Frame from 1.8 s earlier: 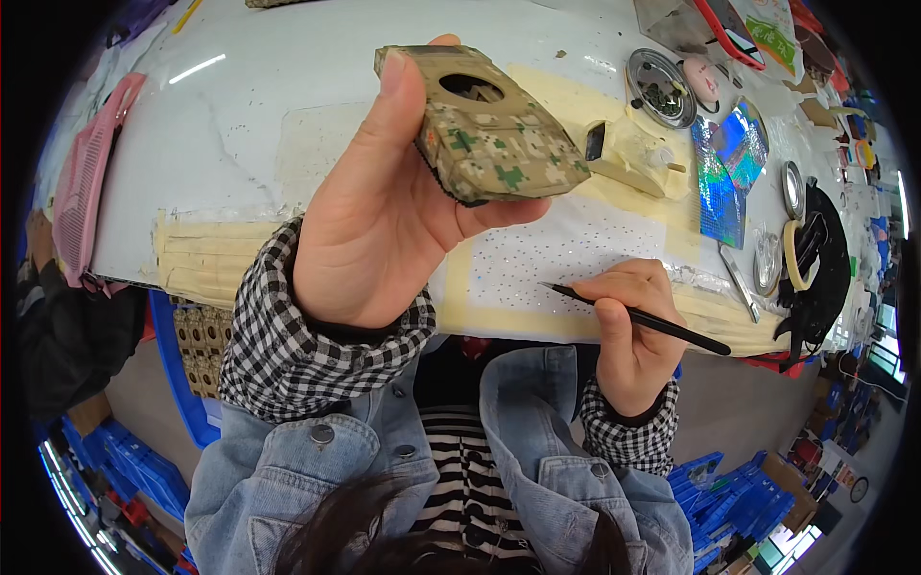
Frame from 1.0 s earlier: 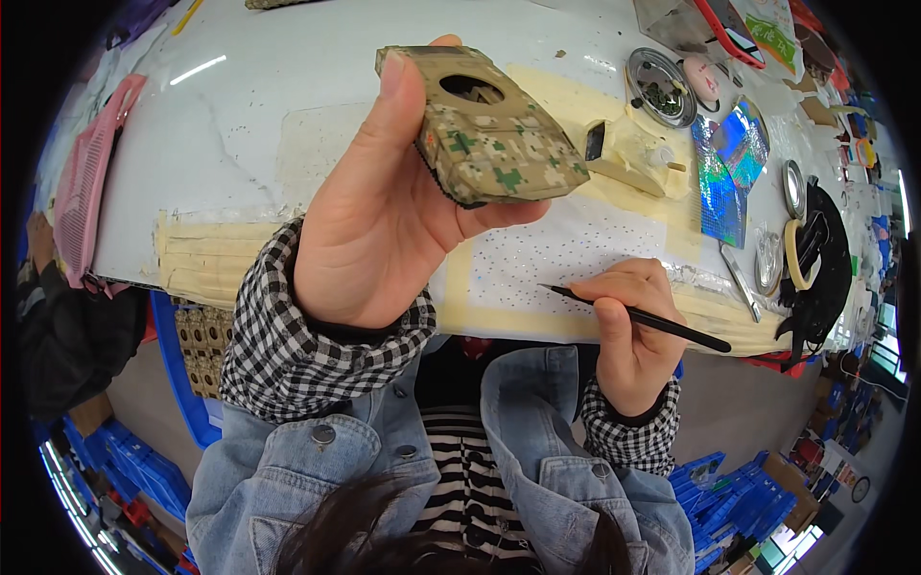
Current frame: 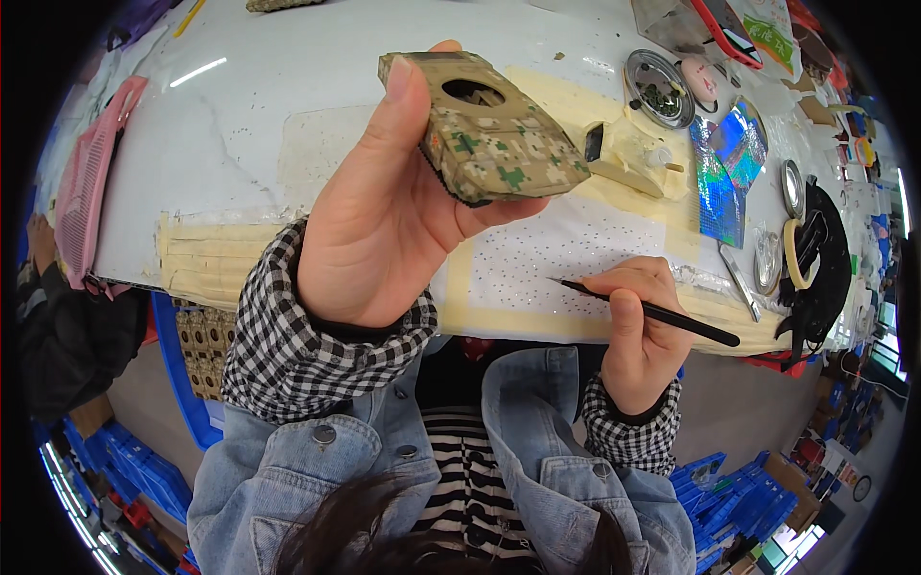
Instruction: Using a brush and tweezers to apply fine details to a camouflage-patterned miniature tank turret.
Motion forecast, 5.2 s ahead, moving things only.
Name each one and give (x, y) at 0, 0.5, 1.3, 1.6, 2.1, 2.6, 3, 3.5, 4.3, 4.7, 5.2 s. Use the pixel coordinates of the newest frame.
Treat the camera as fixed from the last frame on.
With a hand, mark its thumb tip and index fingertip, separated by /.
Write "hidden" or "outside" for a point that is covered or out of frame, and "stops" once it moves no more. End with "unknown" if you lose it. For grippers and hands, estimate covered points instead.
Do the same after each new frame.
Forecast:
camouflage miniature tank hull: (486, 128) (517, 158) stops
black tweezers: (646, 309) (743, 317) (716, 309) (706, 306) stops
left hand: (367, 73)/(480, 57) (446, 98)/(495, 75) (472, 118)/(497, 78) (474, 121)/(499, 78) (487, 128)/(501, 82) (485, 129)/(500, 82) (473, 117)/(499, 81) unknown
right hand: (611, 289)/(599, 282) (737, 297)/(688, 257) unknown

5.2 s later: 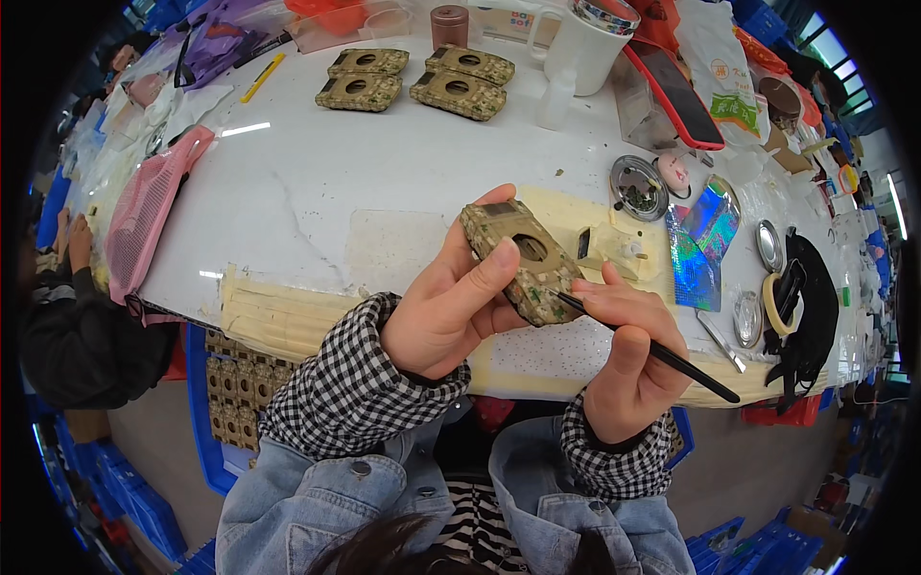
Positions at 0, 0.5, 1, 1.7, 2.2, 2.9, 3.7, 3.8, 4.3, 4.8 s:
camouflage miniature tank hull: (523, 262) (523, 261) (528, 263) (537, 270) (543, 278) (542, 276) (524, 269) (520, 269) hidden hidden
black tweezers: (648, 344) (649, 346) (701, 320) (719, 350) (655, 331) (692, 330) (692, 362) (687, 380) (671, 364) (665, 363)
small wooden-handled needle applicator: (640, 256) (640, 256) (640, 256) (678, 295) (593, 296) (642, 286) (642, 256) stops
right hand: (618, 326)/(594, 301) (626, 332)/(596, 304) (681, 280)/(687, 269) (682, 295)/(697, 284) (605, 296)/(612, 281) (667, 280)/(663, 273) (670, 343)/(695, 302) (656, 366)/(667, 339) (650, 354)/(633, 349) (645, 352)/(629, 348)

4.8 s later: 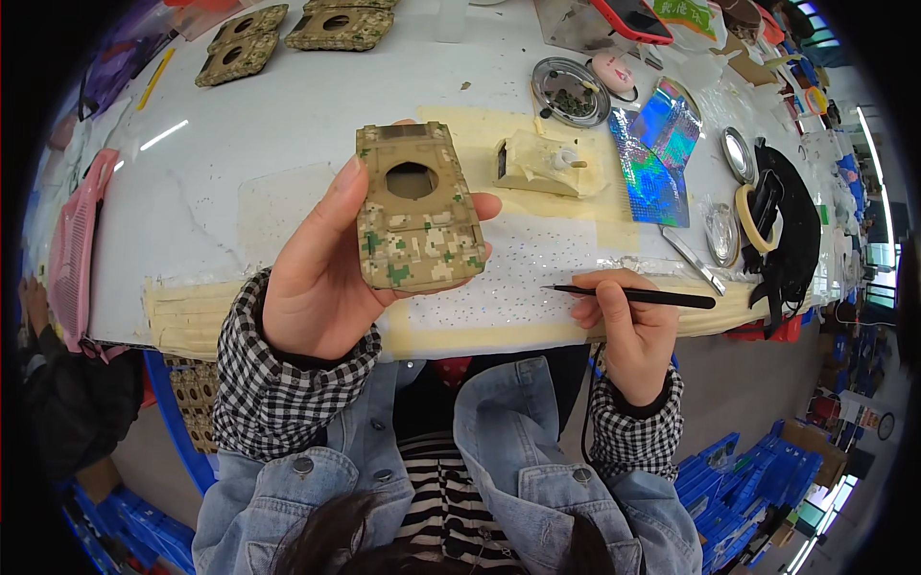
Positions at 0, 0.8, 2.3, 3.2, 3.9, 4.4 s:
black tweezers: (630, 295) (640, 293) (652, 284) (587, 246) (584, 246) (578, 247)
right hand: (603, 283)/(583, 280) (616, 282)/(591, 281) (620, 276)/(576, 242) (524, 237)/(491, 217) stops

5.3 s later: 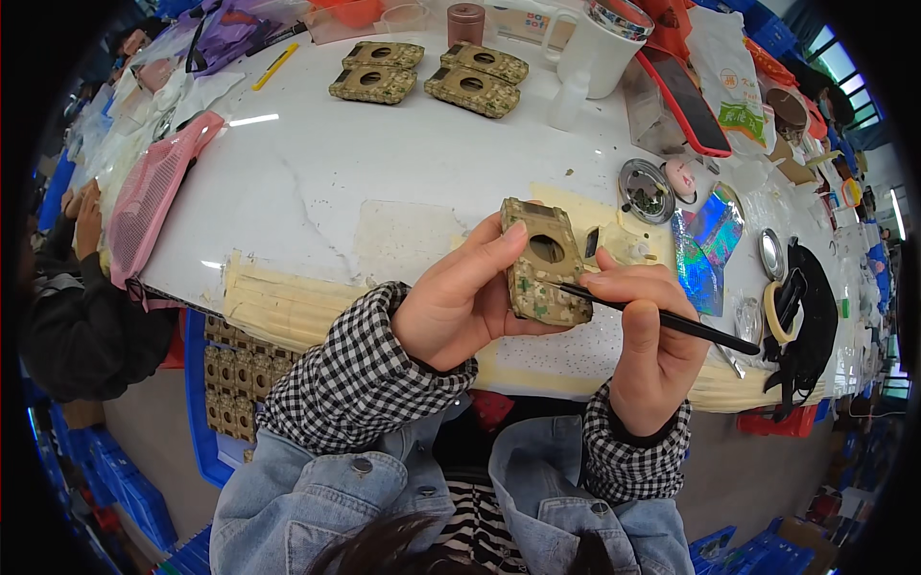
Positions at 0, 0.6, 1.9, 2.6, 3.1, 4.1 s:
black tweezers: (653, 313) hidden (662, 308) (701, 307) (684, 300) (670, 314)
small wooden-handled needle applicator: (649, 256) (649, 256) (649, 256) (649, 256) (649, 256) (606, 281)
left hand: (516, 221)/(556, 224) (514, 222)/(556, 222) (505, 217)/(560, 225) (492, 213)/(554, 223) (493, 212)/(556, 225) (505, 215)/(560, 224)

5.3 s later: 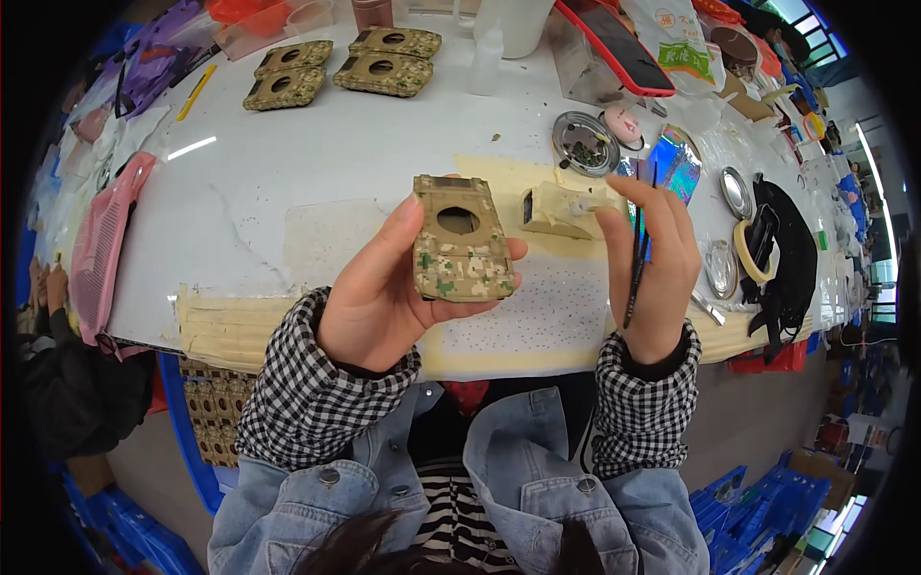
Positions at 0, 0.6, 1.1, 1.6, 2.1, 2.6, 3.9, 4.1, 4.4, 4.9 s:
camouflage miniature tank hull: (460, 239) (456, 245) (454, 247) (455, 246) (455, 246) (457, 246) (455, 245) (458, 246) (475, 277) (477, 287)
black tweezers: (639, 244) (636, 329) (626, 327) (626, 326) (627, 327) (627, 326) (628, 327) (634, 332) (637, 359) (585, 351)
left hand: (397, 195)/(484, 198) (391, 193)/(480, 195) (389, 194)/(478, 194) (390, 195)/(478, 195) (389, 194)/(478, 194) (392, 193)/(478, 192) (387, 194)/(478, 196) (389, 194)/(480, 196) (429, 213)/(504, 215) (438, 223)/(506, 226)
right hand: (614, 212)/(627, 188) (604, 326)/(594, 313) (593, 321)/(581, 317) (593, 321)/(582, 317) (594, 320)/(582, 316) (595, 321)/(583, 317) (598, 320)/(585, 318) (600, 329)/(592, 316) (590, 363)/(600, 321) (579, 356)/(567, 325)

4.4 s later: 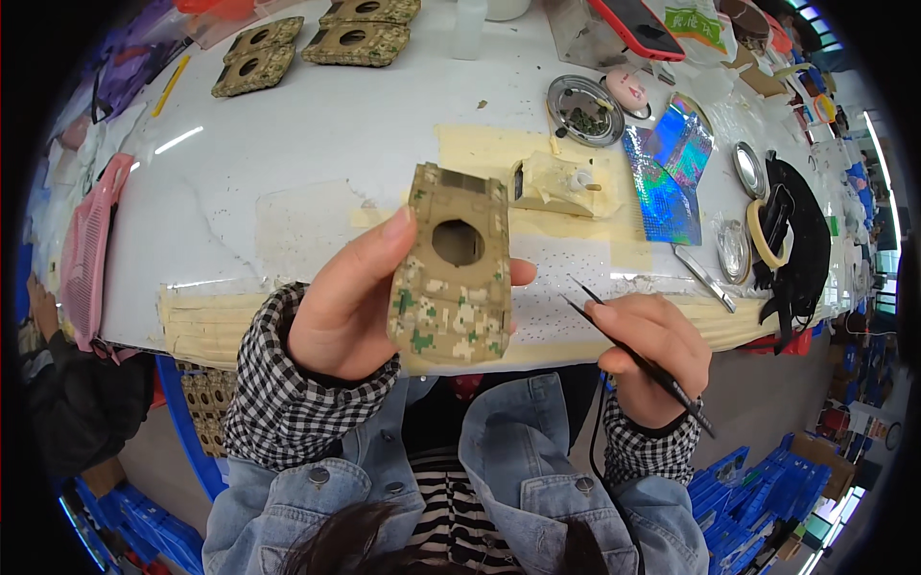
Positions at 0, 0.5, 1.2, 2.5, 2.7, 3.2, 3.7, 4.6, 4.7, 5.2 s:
camouflage miniature tank hull: (452, 266) (456, 276) (453, 299) (455, 319) (455, 319) (456, 320) (455, 318) (475, 275) (474, 269) (474, 261)
black tweezers: (642, 358) (583, 347) (673, 315) (641, 261) (641, 261) (639, 260) (637, 259) (683, 332) (673, 332) (640, 318)
left hand: (392, 195)/(487, 191) (403, 205)/(491, 203) (412, 226)/(509, 232) (419, 245)/(518, 274) unknown
right hand: (588, 360)/(600, 313) (576, 352)/(561, 319) (670, 331)/(621, 292) (627, 258)/(579, 291) (626, 258)/(578, 291) (624, 253)/(575, 293) (631, 250)/(575, 293) (652, 333)/(587, 305) (626, 337)/(569, 303) (592, 313)/(540, 283)

